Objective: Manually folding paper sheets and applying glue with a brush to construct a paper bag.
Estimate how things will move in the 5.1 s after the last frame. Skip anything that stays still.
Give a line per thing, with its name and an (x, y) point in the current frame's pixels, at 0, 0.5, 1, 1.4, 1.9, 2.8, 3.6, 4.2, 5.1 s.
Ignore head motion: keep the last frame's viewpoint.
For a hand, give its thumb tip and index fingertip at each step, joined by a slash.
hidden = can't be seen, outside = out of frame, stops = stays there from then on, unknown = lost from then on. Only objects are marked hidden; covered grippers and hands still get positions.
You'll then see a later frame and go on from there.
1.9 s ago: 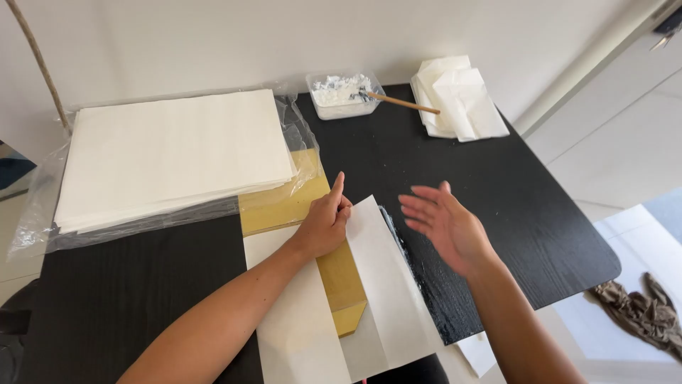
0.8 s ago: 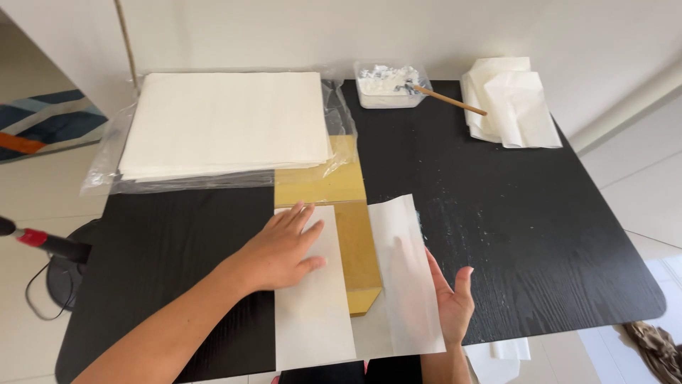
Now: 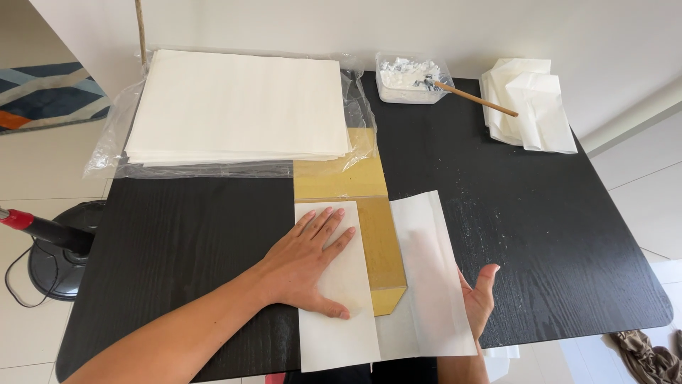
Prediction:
white paper sheet folded into a bag: (380, 282) (383, 285) (383, 287) (384, 290) (384, 288) (388, 288) (385, 288) (362, 291) (361, 286)
left hand: (348, 317)/(355, 229) (350, 345)/(362, 250) (335, 375)/(353, 255) (327, 381)/(358, 258) (350, 312)/(359, 247) (353, 311)/(366, 246) (351, 315)/(362, 250) (352, 320)/(348, 225) (353, 315)/(372, 300)
right hand: (493, 263)/(421, 237) (496, 268)/(433, 249) (495, 267)/(434, 248) (487, 269)/(436, 260) (489, 267)/(435, 253) (495, 288)/(444, 283) (477, 255)/(438, 255) (423, 233)/(387, 227) (407, 331)/(398, 292)

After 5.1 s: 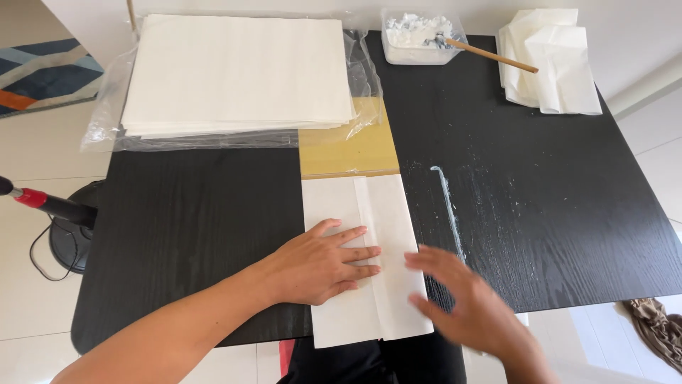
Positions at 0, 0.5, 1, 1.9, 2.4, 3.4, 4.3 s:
left hand: (358, 285)/(378, 270) (356, 285)/(375, 270) (363, 308)/(374, 268) (366, 314)/(374, 268) (355, 348)/(363, 284) (382, 352)/(383, 314) (387, 369)/(374, 292)
right hand: (413, 300)/(404, 261) (396, 336)/(389, 317) (385, 336)/(386, 327) (388, 379)/(378, 337) (395, 308)/(374, 275) (375, 219)/(358, 203) (365, 241)/(360, 183)

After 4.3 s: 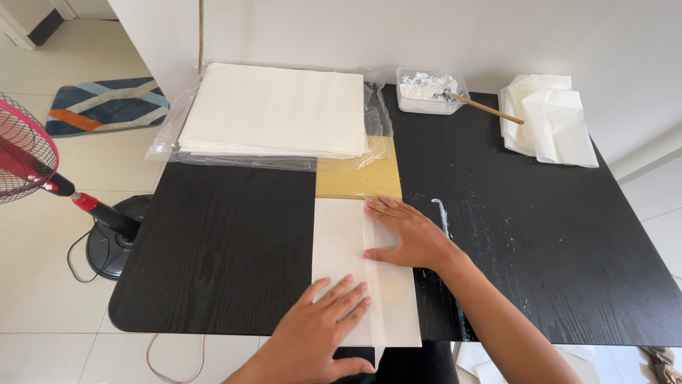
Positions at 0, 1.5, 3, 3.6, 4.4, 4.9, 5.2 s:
white paper sheet folded into a bag: (364, 271) (361, 272) (359, 282) stops
left hand: (374, 368)/(369, 299) (354, 345)/(338, 289) (336, 289)/(335, 273) (363, 290)/(356, 255) (383, 335)/(370, 265) (338, 291)/(340, 261) (356, 272)/(349, 273)
right hand: (366, 255)/(366, 205) (377, 343)/(381, 292) (394, 317)/(389, 276) (380, 306)/(385, 272) (408, 319)/(402, 292) (405, 309)/(401, 291) (383, 298)/(385, 274)

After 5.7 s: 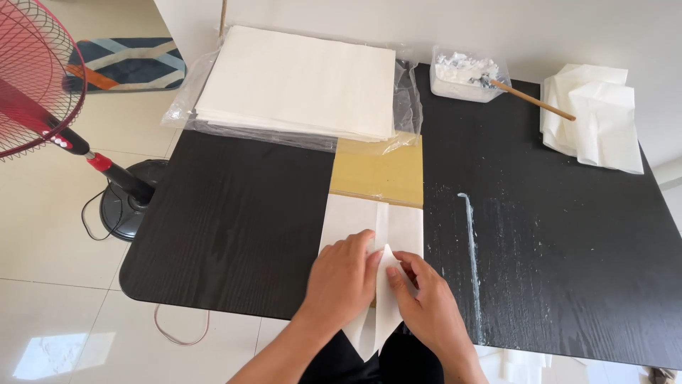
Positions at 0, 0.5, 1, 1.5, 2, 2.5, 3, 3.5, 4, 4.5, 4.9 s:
left hand: (378, 254)/(372, 237) (346, 269)/(370, 255) (376, 251)/(375, 248) (366, 267)/(364, 257) (370, 318)/(374, 262) (365, 341)/(374, 251) (366, 342)/(369, 267) (367, 340)/(375, 259) (367, 340)/(370, 243) (370, 341)/(371, 241) (367, 328)/(374, 239)
right hand: (391, 272)/(393, 257) (393, 292)/(404, 255) (386, 269)/(388, 254) (386, 254)/(383, 260) (392, 280)/(393, 256) (378, 319)/(392, 261) (377, 317)/(393, 254) (378, 313)/(392, 250) (369, 309)/(381, 249) (368, 301)/(378, 243) (366, 296)/(376, 240)

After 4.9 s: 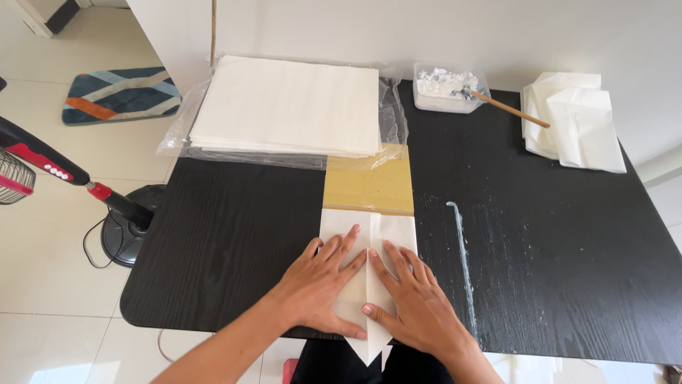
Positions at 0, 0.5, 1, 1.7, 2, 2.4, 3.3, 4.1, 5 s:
white paper sheet folded into a bag: (368, 279) (366, 274) (367, 265) (367, 265) (368, 265) (368, 259) (366, 255) stops
yellow cardboard template: (369, 180) (366, 179) (366, 172) (366, 173) (366, 172) (365, 165) stops
left hand: (366, 339)/(368, 251) (364, 333)/(363, 248) (367, 327)/(363, 260) (366, 332)/(369, 261) (372, 319)/(371, 267) (374, 286)/(369, 233) (363, 303)/(367, 263) (374, 313)/(357, 227) (358, 263)/(355, 267)
right hand: (364, 307)/(370, 252) (358, 301)/(367, 251) (356, 288)/(366, 238) (364, 334)/(386, 266) (361, 339)/(384, 264) (359, 336)/(383, 260) (371, 321)/(389, 269) (365, 318)/(374, 228) (385, 266)/(377, 262)

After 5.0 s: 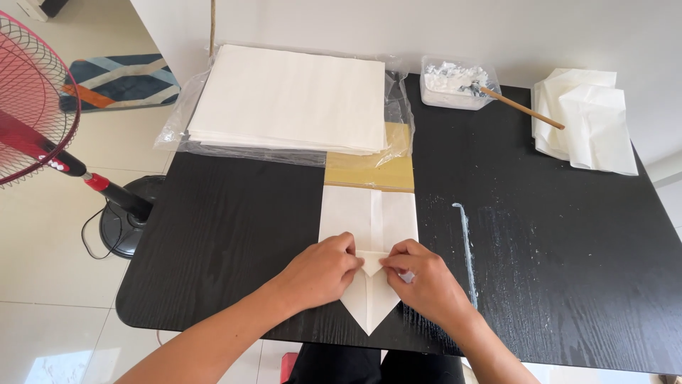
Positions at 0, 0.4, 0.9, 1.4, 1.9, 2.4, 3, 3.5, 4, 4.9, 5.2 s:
white paper sheet folded into a bag: (369, 254) (369, 255) (369, 293) (369, 288) (370, 283) (370, 279) (370, 289) (370, 287) (371, 282) (376, 250) (382, 242)
yellow cardboard template: (369, 165) (369, 165) (370, 186) (369, 180) stops
left hand: (359, 267)/(356, 271) (350, 334)/(368, 279) (356, 362)/(372, 329) (362, 342)/(369, 316) (367, 305)/(370, 260) (370, 298)/(373, 256) (341, 349)/(348, 340) (348, 349)/(347, 344) (357, 324)/(341, 284) (379, 268)/(354, 205) (380, 257)/(362, 211)
right hand: (387, 271)/(378, 266) (401, 303)/(371, 278) (387, 359)/(371, 328) (382, 343)/(381, 323) (373, 309)/(387, 315) (350, 336)/(376, 298) (397, 354)/(395, 350) (393, 355)/(396, 349) (390, 332)/(408, 300) (519, 168)/(532, 181) (521, 97)/(549, 73)

